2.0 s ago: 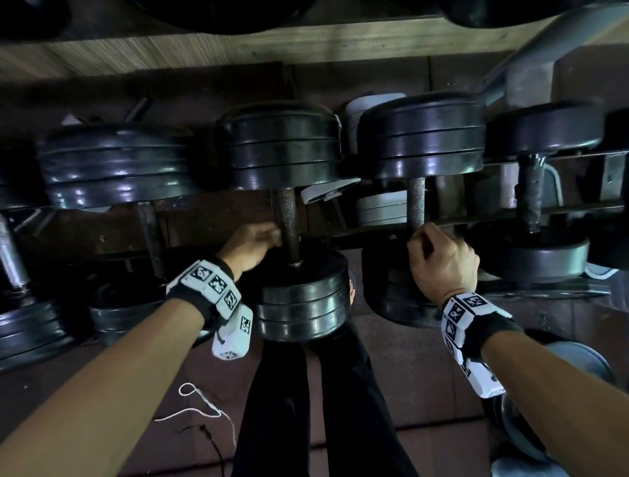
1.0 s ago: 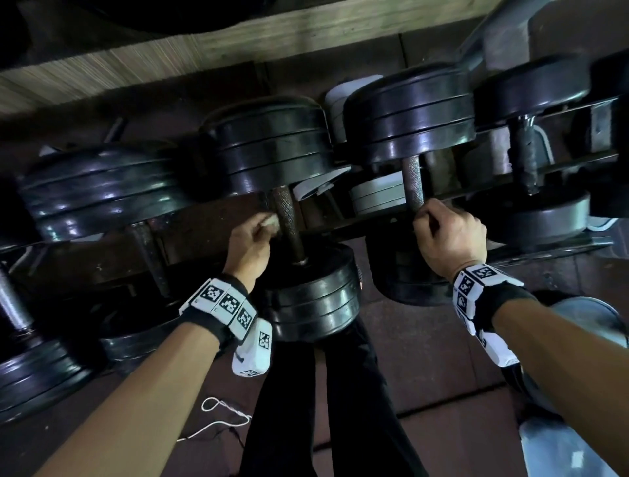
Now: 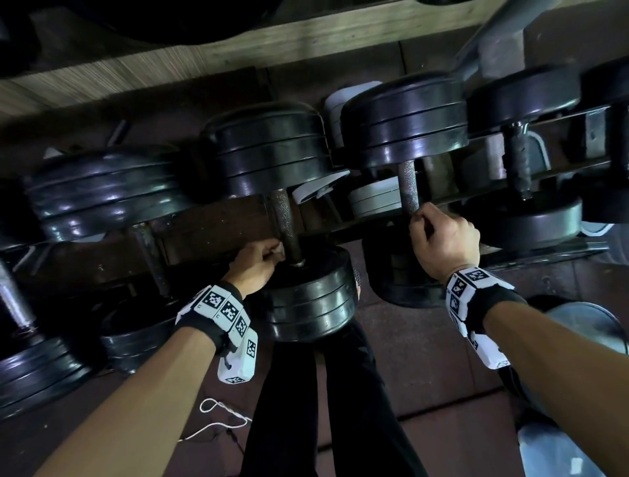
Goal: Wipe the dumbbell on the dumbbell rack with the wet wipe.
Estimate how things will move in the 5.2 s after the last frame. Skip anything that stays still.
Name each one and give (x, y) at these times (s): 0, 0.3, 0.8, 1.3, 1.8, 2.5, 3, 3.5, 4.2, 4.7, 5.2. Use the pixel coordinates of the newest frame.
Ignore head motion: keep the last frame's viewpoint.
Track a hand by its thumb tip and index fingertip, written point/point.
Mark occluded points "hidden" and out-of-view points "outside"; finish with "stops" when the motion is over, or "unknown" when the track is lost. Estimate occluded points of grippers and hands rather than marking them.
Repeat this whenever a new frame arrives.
small white wet wipe: (278, 250) (264, 199) (321, 212) (389, 228) (454, 213) (429, 224) (438, 226) (434, 229) (419, 220) (404, 224) (392, 227)
left hand: (285, 251)/(287, 255) (271, 205)/(276, 199) (284, 257)/(289, 260) (391, 231)/(388, 224) (357, 245)/(354, 239) (334, 250)/(330, 257) (335, 249)/(330, 256) (347, 244)/(339, 252) (412, 220)/(409, 216) (399, 228)/(397, 232) (394, 227)/(390, 228)
right hand: (415, 221)/(416, 223) (415, 222)/(417, 223) (415, 223)/(415, 224) (410, 220)/(399, 199) (449, 216)/(454, 213) (428, 227)/(431, 229) (438, 227)/(447, 230) (430, 231)/(434, 233) (442, 226)/(438, 219) (445, 222)/(439, 223) (444, 220)/(438, 221)

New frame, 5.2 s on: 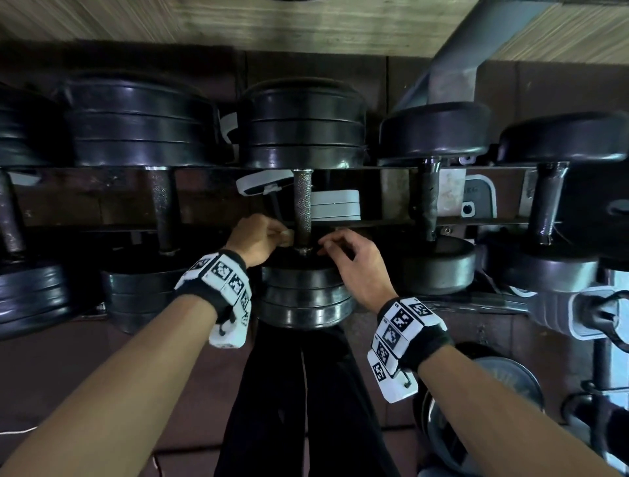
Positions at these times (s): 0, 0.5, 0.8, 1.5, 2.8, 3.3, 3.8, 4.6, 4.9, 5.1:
small white wet wipe: (287, 238) (297, 249) (318, 216) hidden hidden (305, 174) (305, 186) (305, 206) (323, 184) (318, 183)
left hand: (288, 239)/(287, 239) (299, 249)/(304, 245) (296, 229)/(288, 231) (267, 234)/(282, 233) (287, 185)/(297, 185) (299, 184)/(302, 172) (290, 183)/(299, 185) (290, 204)/(279, 196) (197, 240)/(198, 235) (203, 244)/(200, 241)
right hand: (328, 242)/(320, 242) (311, 245)/(308, 231) (321, 220)/(327, 225) (314, 181)/(306, 189) (317, 223)/(313, 213) (317, 225)/(310, 223) (317, 228)/(307, 227) (317, 197)/(312, 201) (320, 188)/(317, 193) (314, 183)/(308, 189)

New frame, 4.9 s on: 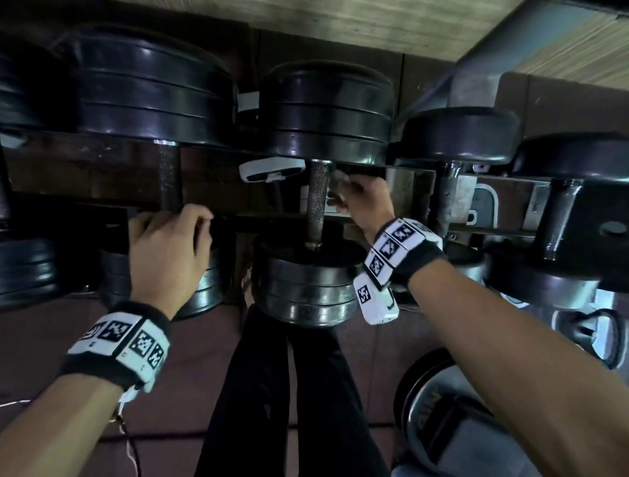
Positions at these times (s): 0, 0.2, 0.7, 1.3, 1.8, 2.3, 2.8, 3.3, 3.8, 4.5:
small white wet wipe: (338, 178) (335, 177) (324, 173) (334, 176) (333, 193) (333, 209) (329, 215) (331, 231) (331, 233) (330, 201)
left hand: (206, 224)/(206, 219) (210, 229)/(208, 225) (209, 231)/(206, 229) (209, 233)/(205, 234) stops
right hand: (335, 181)/(331, 186) (330, 176)/(323, 182) (334, 176)/(328, 186) (329, 180)/(325, 188) (330, 186)/(323, 191) (330, 205)/(325, 211) (330, 212)/(327, 224) (330, 230)/(330, 240) (329, 231)/(334, 247) (329, 207)/(323, 213)

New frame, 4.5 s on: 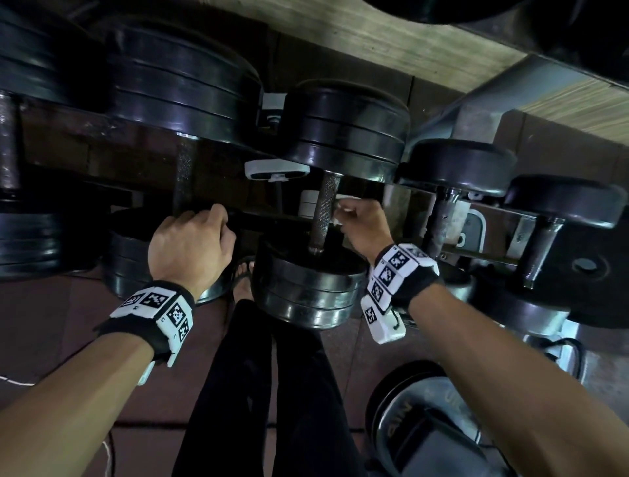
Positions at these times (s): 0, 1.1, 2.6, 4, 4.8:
small white wet wipe: (336, 210) (341, 195) (329, 180) (315, 184) (309, 204)
left hand: (219, 228)/(214, 229) (219, 228)/(213, 230) (219, 228)/(213, 230) (314, 191)/(314, 198) (317, 202)/(316, 208)
right hand: (335, 216)/(328, 221) (338, 204)/(333, 213) (338, 183)/(330, 170) (454, 256)/(444, 264) (454, 260)/(441, 265)

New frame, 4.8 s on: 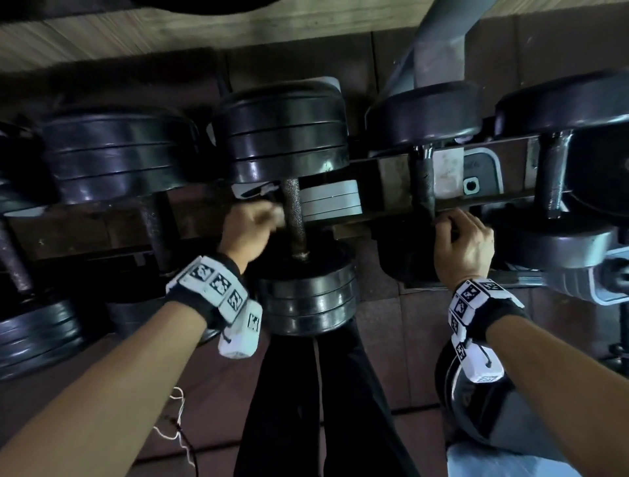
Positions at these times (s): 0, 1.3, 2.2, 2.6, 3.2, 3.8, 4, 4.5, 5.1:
small white wet wipe: (277, 215) (276, 211) (276, 233) (280, 240) (279, 195) (282, 248) (300, 244) (441, 221) (435, 225)
left hand: (284, 210)/(285, 216) (276, 216)/(282, 206) (284, 231)/(291, 230) (291, 243)/(296, 245) (282, 206)/(291, 204) (288, 243)/(292, 252) (308, 240)/(311, 248) (443, 223)/(434, 218) (352, 237)/(342, 242)
right hand: (447, 220)/(438, 228) (451, 219)/(440, 226) (450, 219)/(440, 226) (450, 219)/(440, 226) (451, 219)/(441, 227) (448, 220)/(438, 227) (443, 222)/(437, 230) (449, 210)/(431, 211) (435, 215)/(434, 221)

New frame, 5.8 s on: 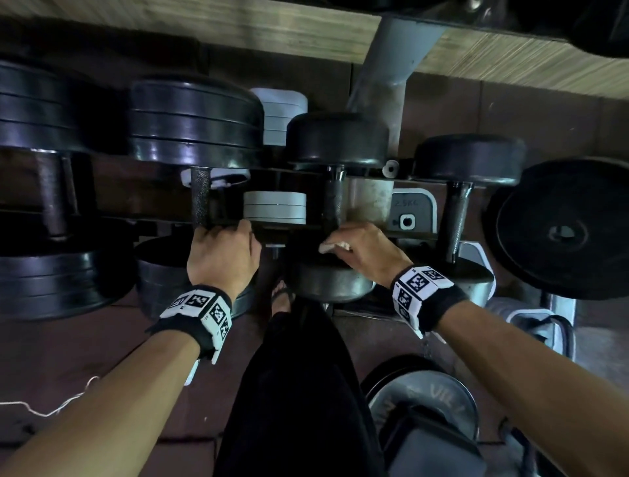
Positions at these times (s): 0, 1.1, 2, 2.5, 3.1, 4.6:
small white wet wipe: (329, 247) (336, 250) (348, 235) (324, 244) hidden (347, 245)
left hand: (248, 241)/(239, 245) (247, 242)/(239, 248) (247, 238)/(240, 242) (318, 245)/(318, 235) (320, 238)/(322, 239) (342, 243)/(347, 238)
right hand: (334, 252)/(322, 248) (334, 251)/(331, 251) (348, 241)/(348, 246) (324, 248)/(328, 238) (360, 245)/(353, 241) (360, 252)/(348, 235)

